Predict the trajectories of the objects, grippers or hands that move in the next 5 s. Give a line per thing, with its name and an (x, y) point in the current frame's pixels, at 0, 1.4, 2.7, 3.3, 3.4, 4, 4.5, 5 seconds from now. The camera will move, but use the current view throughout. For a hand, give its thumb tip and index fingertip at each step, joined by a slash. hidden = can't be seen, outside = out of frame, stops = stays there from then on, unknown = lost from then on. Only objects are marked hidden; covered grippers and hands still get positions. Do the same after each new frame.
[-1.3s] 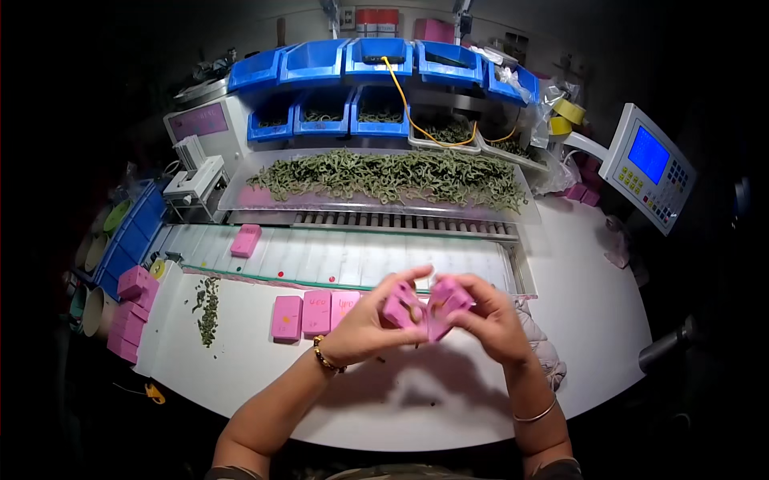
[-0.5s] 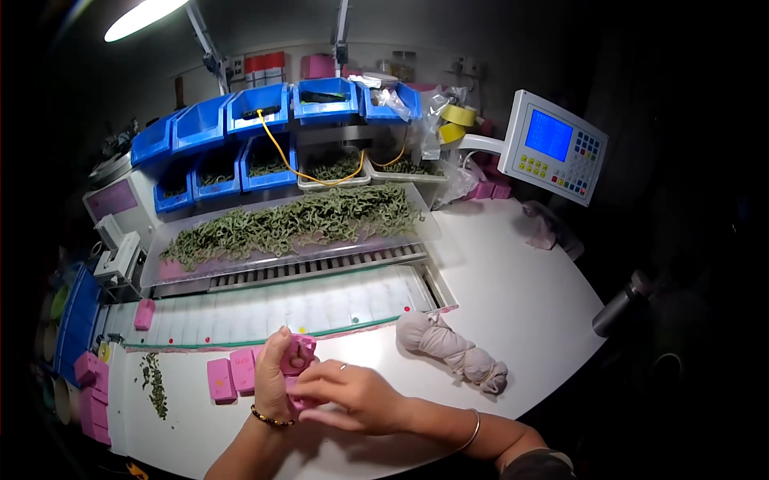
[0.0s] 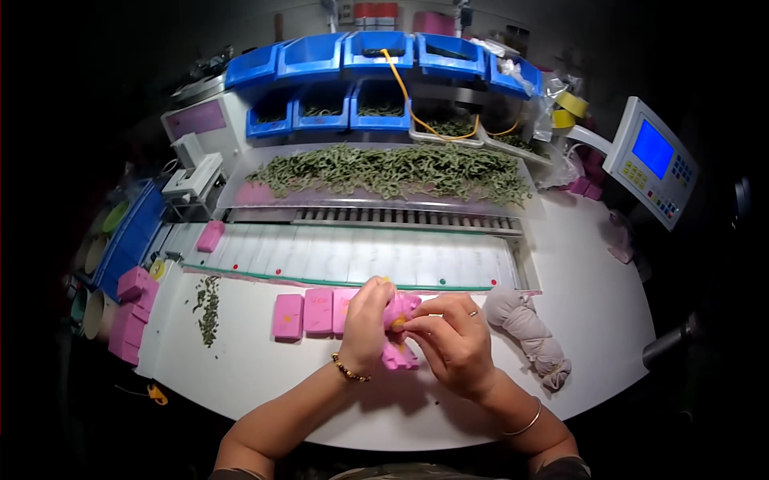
pink rubber mold: (400, 330) (408, 358) (411, 342) (411, 342) (411, 342) (397, 340) (416, 356) (411, 360)
green wax ring: (399, 325) (418, 309) (428, 304) (429, 310) (430, 310) (445, 299) (448, 299) (428, 298)
left hand: (386, 285)/(397, 301) (418, 311)/(421, 310) (416, 311)/(416, 303) (415, 314)/(418, 301) (415, 314)/(418, 302) (380, 284)/(404, 285) (430, 324)/(420, 307) (422, 315)/(423, 319)
right hand: (412, 335)/(414, 327) (439, 317)/(444, 325) (438, 310)/(439, 295) (440, 315)/(440, 306) (440, 315)/(439, 306) (446, 305)/(448, 299) (450, 300)/(450, 301) (450, 295)/(440, 294)

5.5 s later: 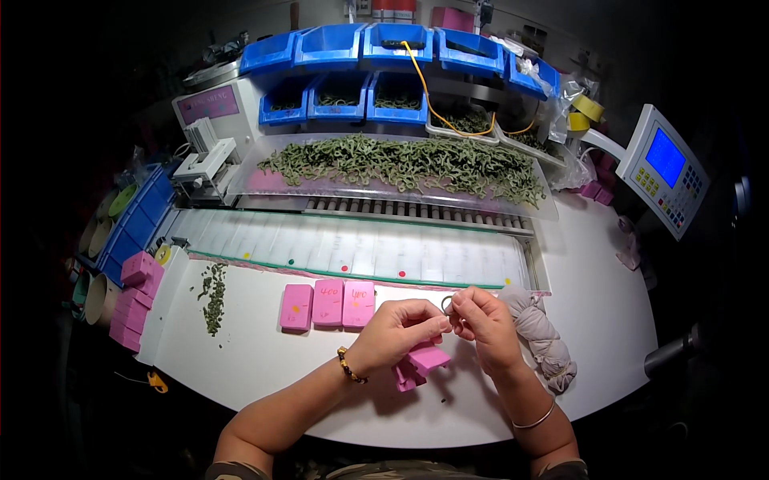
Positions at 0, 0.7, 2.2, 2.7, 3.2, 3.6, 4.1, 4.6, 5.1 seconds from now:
pink rubber mold: (419, 365) (342, 273) (397, 336) (384, 368) (402, 390) (381, 371) (363, 339) (349, 341) (369, 342)
knotted cloth powder bag: (542, 340) (542, 340) (542, 340) (521, 316) (417, 360) (435, 339) (398, 374) (427, 372) (487, 325)
green wax ring: (449, 305) (410, 238) hidden hidden hidden hidden hidden hidden hidden
left hand: (442, 322)/(445, 329) (395, 250)/(394, 260) (382, 279)/(427, 302) (373, 306)/(418, 319) (383, 307)/(424, 317) (363, 303)/(409, 319) (345, 319)/(385, 285) (305, 299)/(344, 274) (355, 301)/(383, 302)
right hand: (459, 297)/(449, 309) (485, 279)/(471, 279) (398, 389)/(383, 368) (530, 332)/(526, 294) (450, 371)/(420, 344) (469, 356)/(434, 329) (446, 395)/(398, 371) (461, 391)/(422, 372) (489, 339)/(477, 305)

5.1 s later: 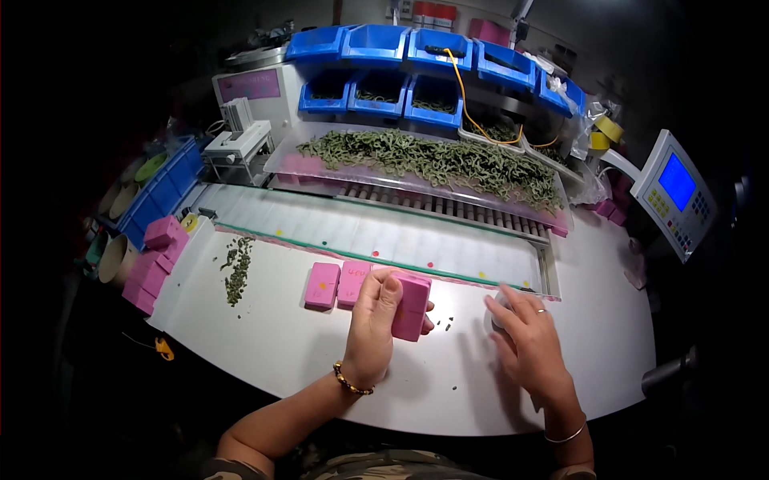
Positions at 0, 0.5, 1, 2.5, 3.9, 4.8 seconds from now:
pink rubber mold: (408, 306) (435, 312) (396, 272) (298, 200) stops
pink rubber mold: (383, 287) (383, 287) (383, 287) (458, 296) (421, 318) (430, 339)
knotted cloth powder bag: (505, 314) (539, 344) stops
green wax ring: hidden hidden hidden hidden (426, 308) (460, 291)
left hand: (388, 276)/(411, 284) (424, 315)/(433, 296) (408, 299)/(388, 272) (452, 328)/(472, 265) (415, 276)/(420, 284) (454, 288)/(454, 289)
right hand: (503, 331)/(496, 297) (444, 327)/(456, 310) (419, 274)/(429, 268) (451, 322)/(461, 287) (436, 316)/(441, 307) (474, 288)/(475, 287)

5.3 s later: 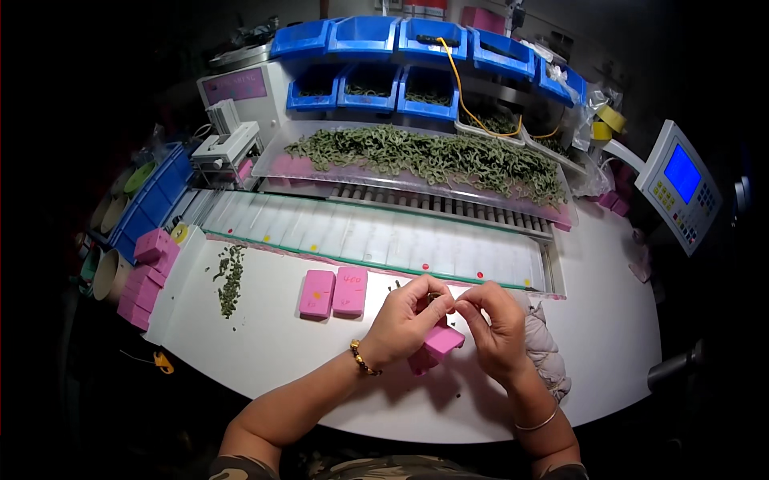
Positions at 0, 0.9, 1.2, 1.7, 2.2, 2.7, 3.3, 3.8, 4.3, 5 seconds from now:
pink rubber mold: (436, 347) (434, 342) (426, 345) (392, 148) (436, 302) (416, 317) (423, 337) (426, 358) (409, 333) (400, 306)
knotted cloth powder bag: (546, 352) (546, 352) (546, 352) (546, 352) (546, 352) (546, 352) (513, 316) (443, 337) (450, 332) (423, 362)
green wax ring: (435, 299) (458, 289) (449, 292) hidden hidden hidden hidden hidden hidden hidden
left hand: (448, 299)/(448, 301) (456, 313)/(453, 292) (443, 299)/(447, 301) (403, 97)/(406, 119) (438, 248)/(454, 263) (402, 256)/(449, 289) (414, 284)/(450, 303) (409, 298)/(440, 313) (386, 295)/(416, 301) (375, 326)/(393, 270)
right hand: (457, 309)/(460, 302) (479, 286)/(473, 301) (471, 291)/(466, 310) (492, 280)/(484, 295) (434, 335)/(442, 309) (433, 362)/(419, 339) (526, 339)/(525, 294) (475, 359)/(445, 329) (481, 358)/(444, 335) (448, 388)/(407, 371)

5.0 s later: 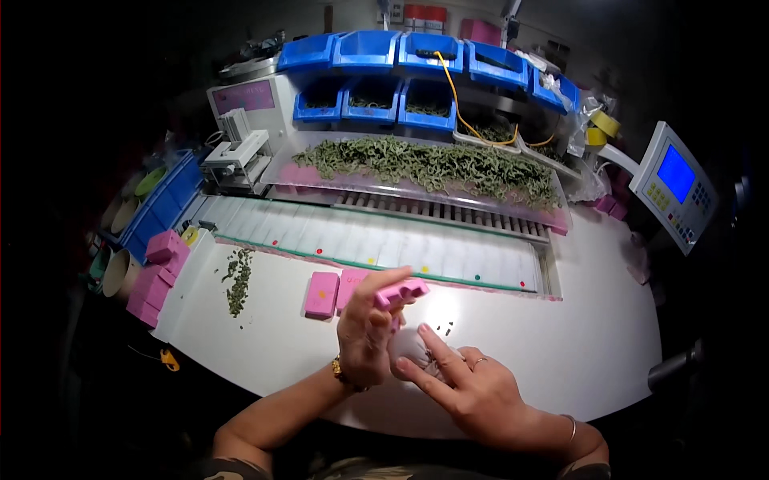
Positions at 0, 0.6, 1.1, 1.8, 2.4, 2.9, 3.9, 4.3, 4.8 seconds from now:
pink rubber mold: (399, 300) (398, 299) (431, 319) (294, 220) (283, 206) hidden hidden (264, 155) (264, 155)
pink rubber mold: (351, 288) (351, 288) (351, 288) (351, 288) (349, 297) (417, 351) (416, 345) (415, 345) (462, 286)
knotted cloth powder bag: (421, 355) (520, 317) (544, 345) stops
left hand: (376, 316)/(393, 268) (387, 274)/(401, 276) (421, 322)/(419, 306) (319, 235)/(307, 224) (295, 226)/(287, 216) (321, 147)/(320, 145) (374, 115)/(369, 119) (360, 86)/(357, 84) (434, 254)/(444, 256)
right hand: (446, 382)/(406, 364) (530, 334)/(518, 307) (436, 335)/(448, 319) (412, 318)/(417, 288) (350, 317)/(346, 271) (415, 373)/(411, 323) (410, 376)/(409, 331) (406, 376)/(406, 331) (451, 325)/(472, 255)

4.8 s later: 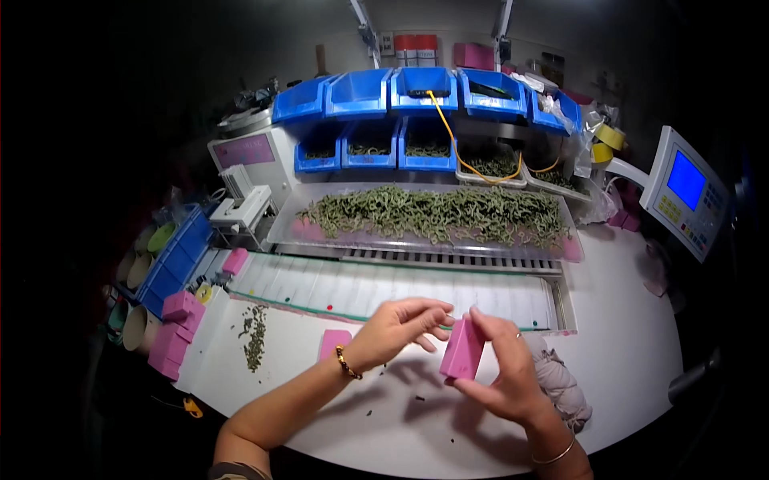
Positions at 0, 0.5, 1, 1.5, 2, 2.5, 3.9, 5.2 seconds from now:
pink rubber mold: (463, 349) (453, 350) (453, 346) (462, 363) (426, 384) (420, 388) (426, 339) (431, 400)
green wax ring: hidden hidden (469, 344) (464, 357) hidden hidden (473, 334) (441, 350)
left hand: (438, 311)/(449, 307) (463, 369)/(460, 311) (447, 374)/(450, 313) (466, 383)/(449, 341) (428, 343)/(427, 357) (427, 346)/(427, 365) (434, 351)/(421, 315) (448, 356)/(451, 361)
right hand: (457, 378)/(475, 311) (446, 384)/(466, 323) (476, 351)/(471, 325) (478, 354)/(471, 323) (434, 388)/(459, 328) (449, 377)/(440, 355) (484, 348)/(495, 342) (460, 368)/(465, 365)

